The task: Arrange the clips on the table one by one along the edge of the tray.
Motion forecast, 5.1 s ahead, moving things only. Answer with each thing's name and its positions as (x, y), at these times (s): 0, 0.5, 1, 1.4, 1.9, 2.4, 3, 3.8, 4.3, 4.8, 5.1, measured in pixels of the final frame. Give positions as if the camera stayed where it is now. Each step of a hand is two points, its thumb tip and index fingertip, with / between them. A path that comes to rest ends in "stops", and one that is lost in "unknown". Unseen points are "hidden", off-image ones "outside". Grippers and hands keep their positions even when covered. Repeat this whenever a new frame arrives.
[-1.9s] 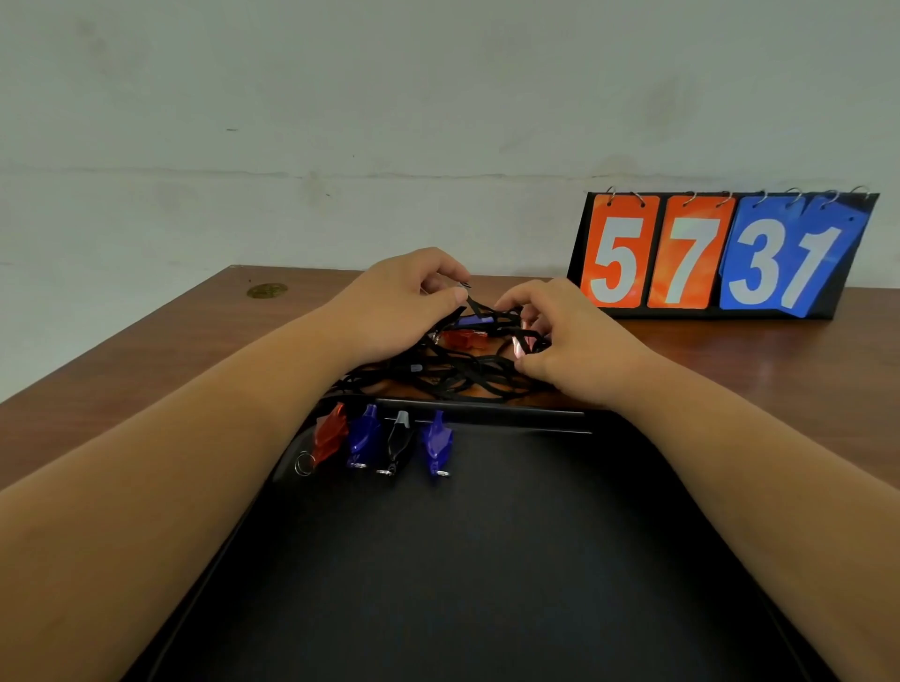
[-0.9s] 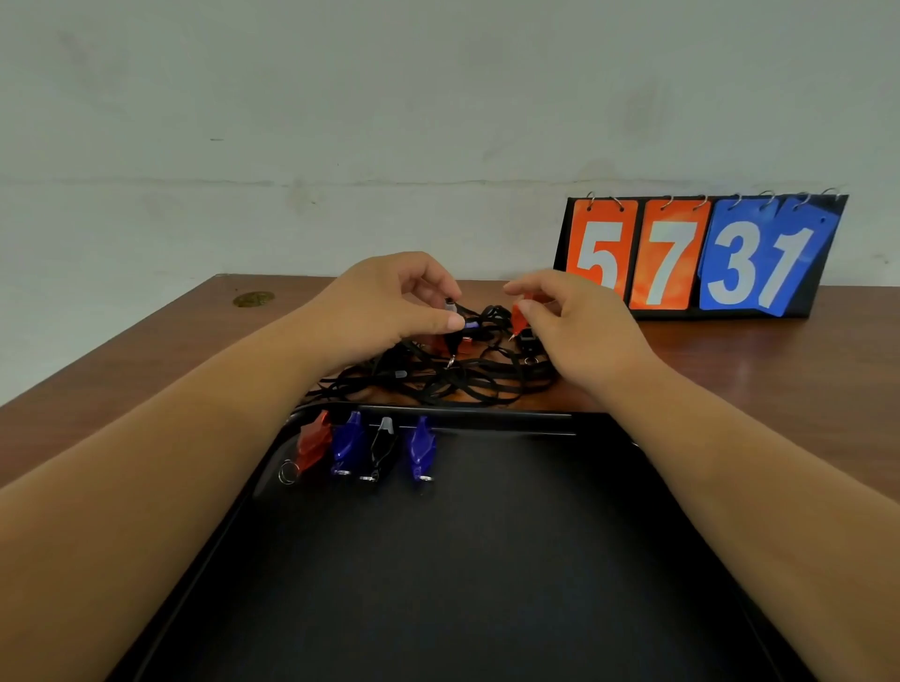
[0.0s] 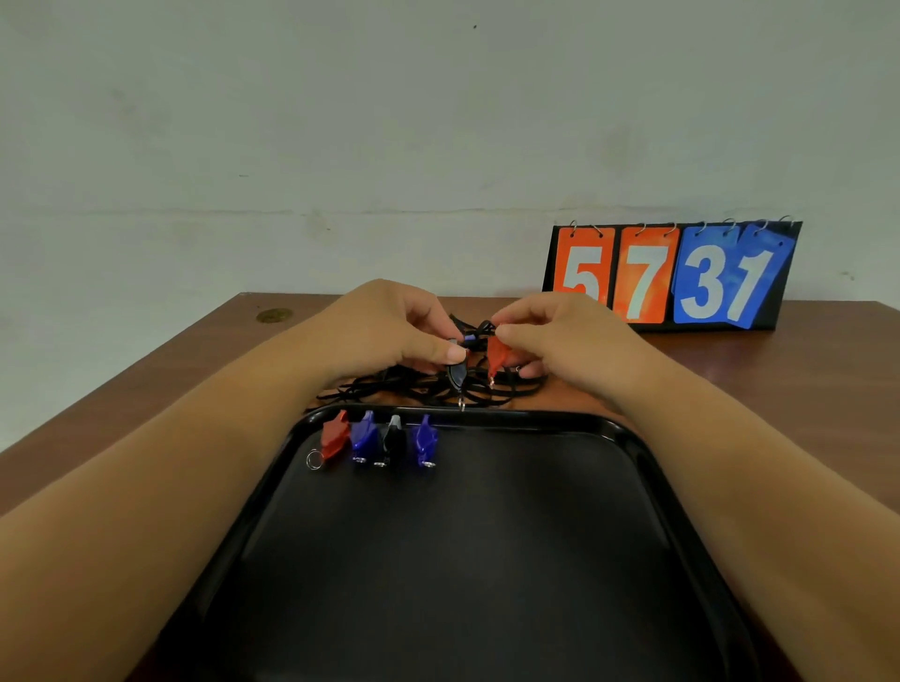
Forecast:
black whistle: (457, 375) (456, 423) (459, 435) (464, 443) (458, 440) (458, 445) (459, 442) (458, 447) (455, 440) stops
red whistle: (498, 354) (482, 417) (484, 434) (485, 445) stops
left hand: (461, 351)/(456, 343) (465, 403)/(459, 390) (460, 411)/(456, 406) (463, 417)/(462, 411) (466, 412)/(464, 411) (465, 423)/(463, 414) (444, 429)/(451, 412) (458, 428)/(464, 404) (459, 330)/(456, 342) (451, 343)/(468, 335) (447, 353)/(467, 339)
right hand: (502, 327)/(491, 315) (482, 394)/(479, 386) (482, 404)/(476, 396) (479, 413)/(475, 413) (479, 416)/(479, 418) (479, 417)/(475, 417) (478, 414)/(476, 415) (479, 411)/(477, 411) (540, 327)/(525, 339) (540, 351)/(511, 330) (536, 362)/(503, 345)

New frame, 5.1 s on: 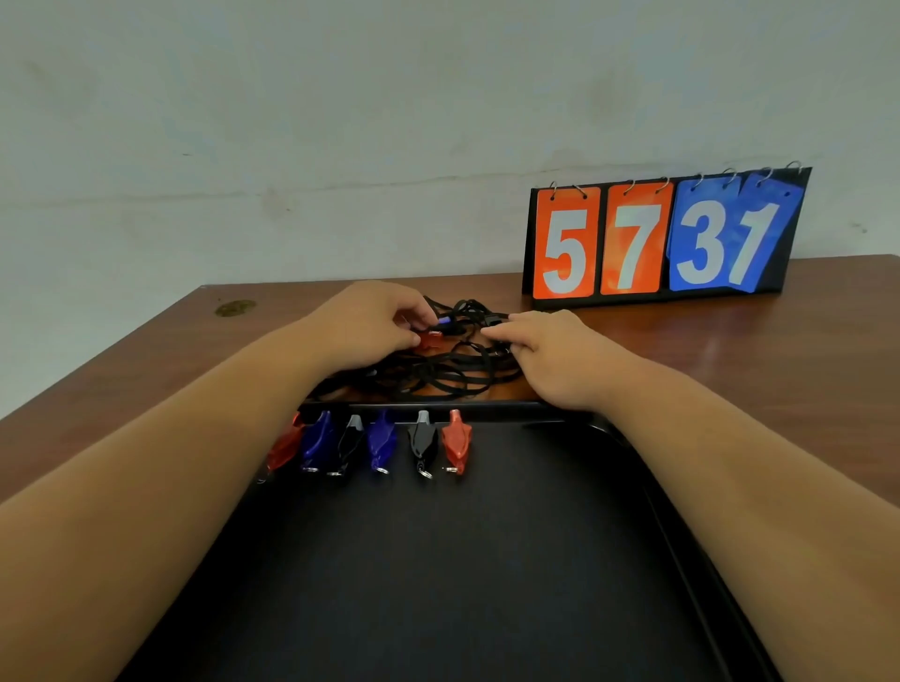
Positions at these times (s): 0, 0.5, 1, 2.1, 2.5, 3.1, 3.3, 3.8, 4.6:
red whistle: (429, 340) (420, 345) (425, 322) (425, 313) (430, 308) (454, 316) (460, 336) (480, 391) (486, 445)
black whistle: hidden hidden hidden (519, 314) (516, 292) (522, 291) (515, 298) (513, 384) (520, 436)
left hand: (418, 338)/(439, 322) (420, 352)/(435, 342) (430, 316)/(431, 307) (432, 309)/(445, 296) (428, 296)/(436, 287) (453, 290)/(465, 283) (456, 299)/(469, 291) (496, 353)/(488, 342) (511, 414)/(497, 406)
right hand: (516, 344)/(481, 327) (504, 347)/(480, 330) (507, 335)/(481, 325) (514, 318)/(504, 297) (509, 302)/(512, 270) (532, 284)/(529, 274) (527, 283)/(526, 257) (518, 360)/(507, 346) (520, 409)/(510, 403)

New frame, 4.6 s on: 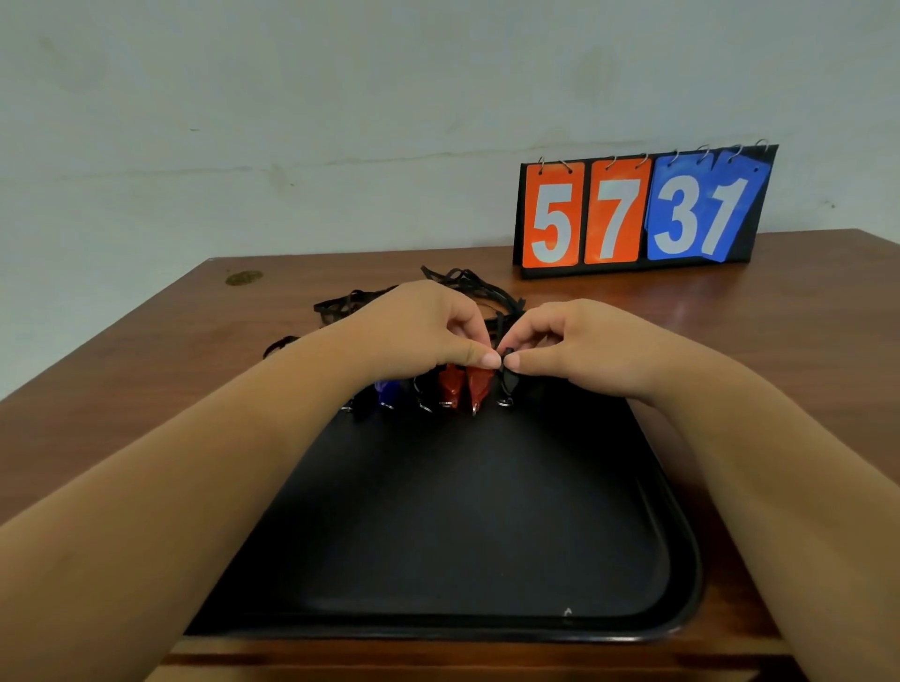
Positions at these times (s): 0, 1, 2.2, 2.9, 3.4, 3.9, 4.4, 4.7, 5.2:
blue whistle: hidden hidden hidden (440, 290) (463, 271) (523, 306) (548, 369) (545, 386) (550, 386)
left hand: (499, 358)/(487, 352) (486, 364)/(485, 357) (479, 317)/(468, 334) (435, 297)/(435, 283) (466, 286)/(456, 264) (531, 318)/(510, 300) (492, 363)/(524, 364) (484, 366)/(526, 372) (484, 332)/(516, 340)
right hand: (507, 354)/(499, 350) (506, 358)/(494, 358) (513, 317)/(505, 327) (531, 292)/(520, 298) (534, 279)/(519, 280) (526, 283)/(519, 290) (535, 337)/(531, 342) (532, 349)/(525, 354) (539, 319)/(532, 329)

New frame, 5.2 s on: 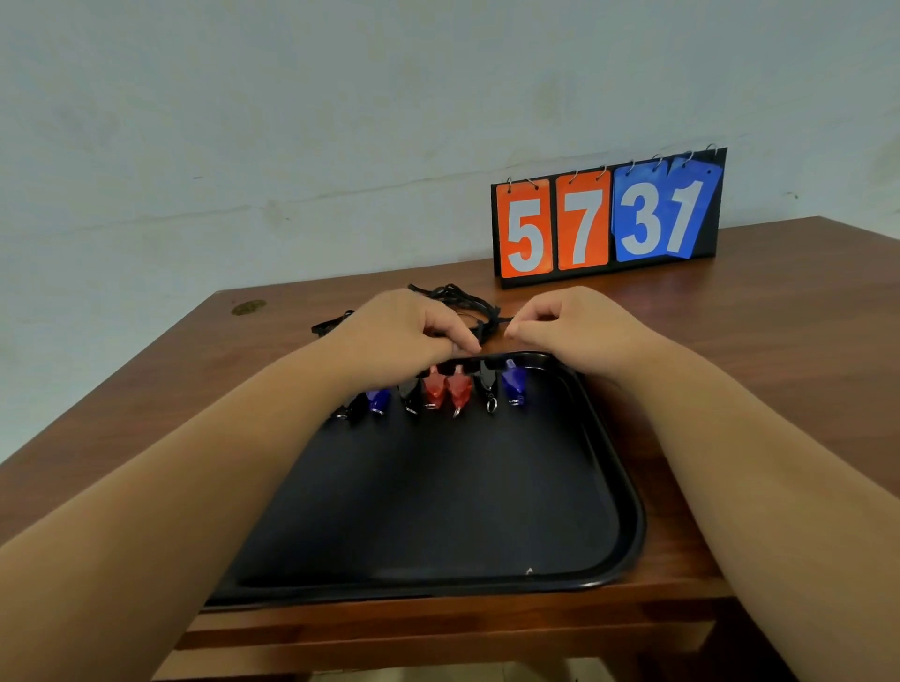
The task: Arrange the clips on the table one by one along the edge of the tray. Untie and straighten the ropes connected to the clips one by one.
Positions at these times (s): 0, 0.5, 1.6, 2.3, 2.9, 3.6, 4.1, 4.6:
black lanyard cord: hidden (481, 305) (442, 128) (422, 48) (443, 54) (503, 147) (561, 193) (547, 221)
left hand: (458, 339)/(487, 344) (490, 342)/(465, 350) (397, 104)/(426, 85) outside outside (372, 176)/(368, 186) (538, 211)/(549, 181) (452, 240)/(443, 244)
right hand: (508, 324)/(503, 333) (536, 296)/(523, 302) (442, 169)/(445, 183) outside (458, 109)/(440, 119) (537, 96)/(532, 103) (562, 114)/(555, 115) (598, 182)/(594, 182)

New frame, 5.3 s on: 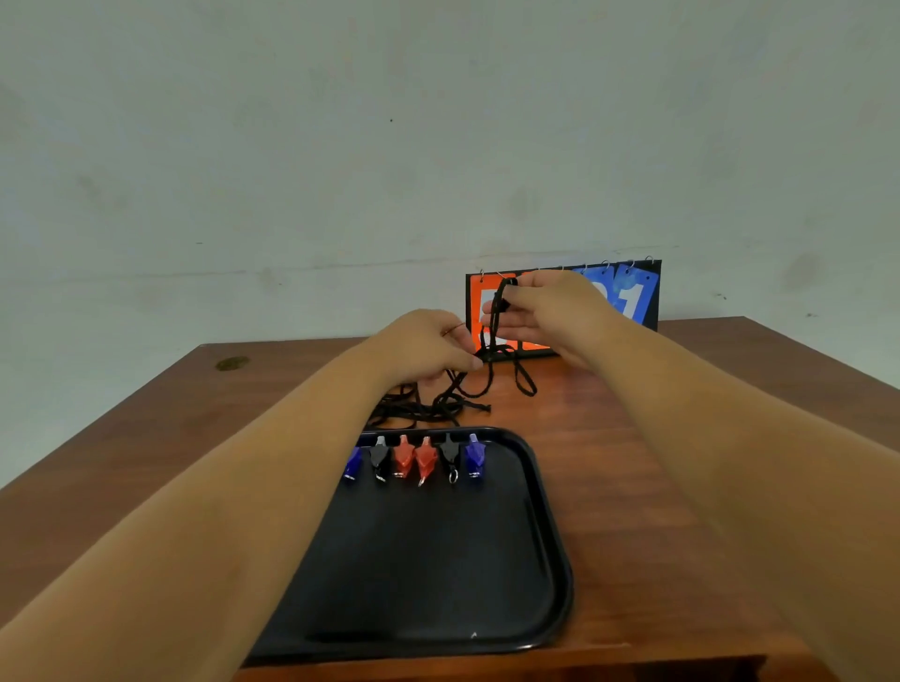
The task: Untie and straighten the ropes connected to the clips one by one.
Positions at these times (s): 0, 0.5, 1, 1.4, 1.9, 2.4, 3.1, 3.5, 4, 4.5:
black lanyard cord: (494, 345) (512, 343) (512, 356) (508, 354) (488, 342) (453, 338) (409, 342) (386, 390) (376, 466) (373, 498)
left hand: (479, 361)/(470, 350) (499, 335)/(475, 343) (494, 348)/(484, 354) (500, 348)/(483, 363) (411, 356)/(398, 369) (340, 346)/(355, 349) (259, 338)/(275, 331) (207, 409)/(216, 397) (182, 504)/(193, 494) (187, 527)/(196, 521)
right hand: (506, 293)/(497, 299) (511, 296)/(503, 299) (519, 291)/(509, 298) (527, 296)/(516, 300) (572, 318)/(558, 312) (557, 321)/(547, 317) (523, 341)/(525, 365) (509, 391)/(514, 408) (512, 466)/(510, 476) (504, 498)/(505, 509)

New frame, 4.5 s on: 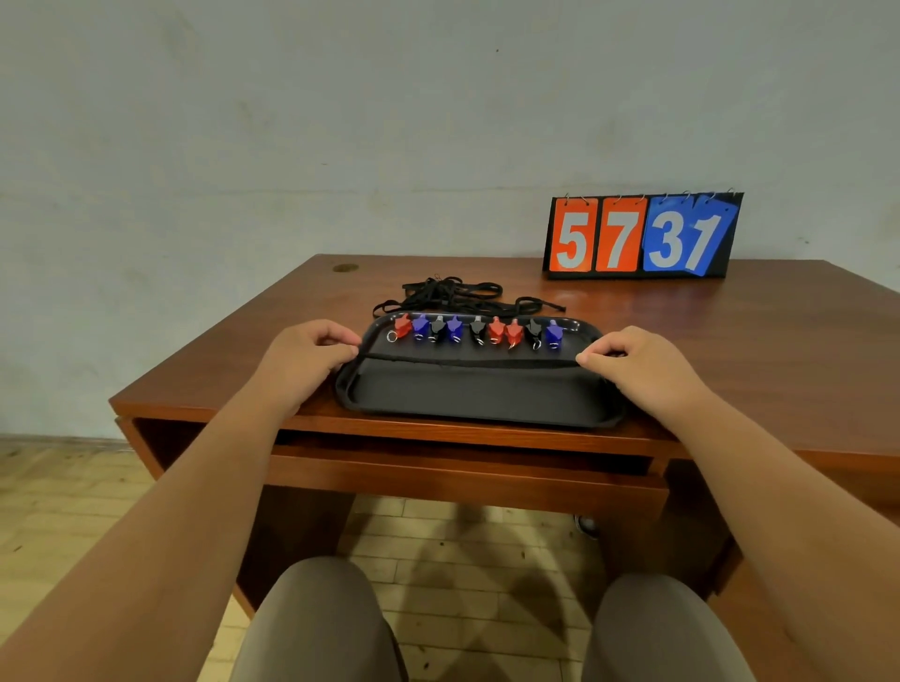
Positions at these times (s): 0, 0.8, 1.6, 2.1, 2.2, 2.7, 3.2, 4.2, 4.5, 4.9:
black lanyard cord: (468, 363) (494, 378) stops
black lanyard cord: hidden hidden (532, 299) (544, 299) (549, 296) (572, 286) (587, 290) (579, 288) (596, 273) (603, 255)
left hand: (353, 348)/(359, 345) (354, 333)/(361, 332) (510, 275)/(520, 281) (541, 288)/(546, 285) (555, 282)/(565, 279) (591, 263)/(600, 258) (600, 264)/(598, 247) (548, 239)/(547, 238) (588, 237)/(588, 237) (594, 213)/(592, 217)
right hand: (579, 353)/(579, 361) (599, 331)/(589, 337) (602, 295)/(594, 300) (603, 295)/(598, 299) (596, 291)/(599, 283) (594, 281)/(587, 281) (609, 270)/(601, 274) (642, 283)/(663, 291) (592, 279)/(607, 261) (596, 273)/(589, 282)

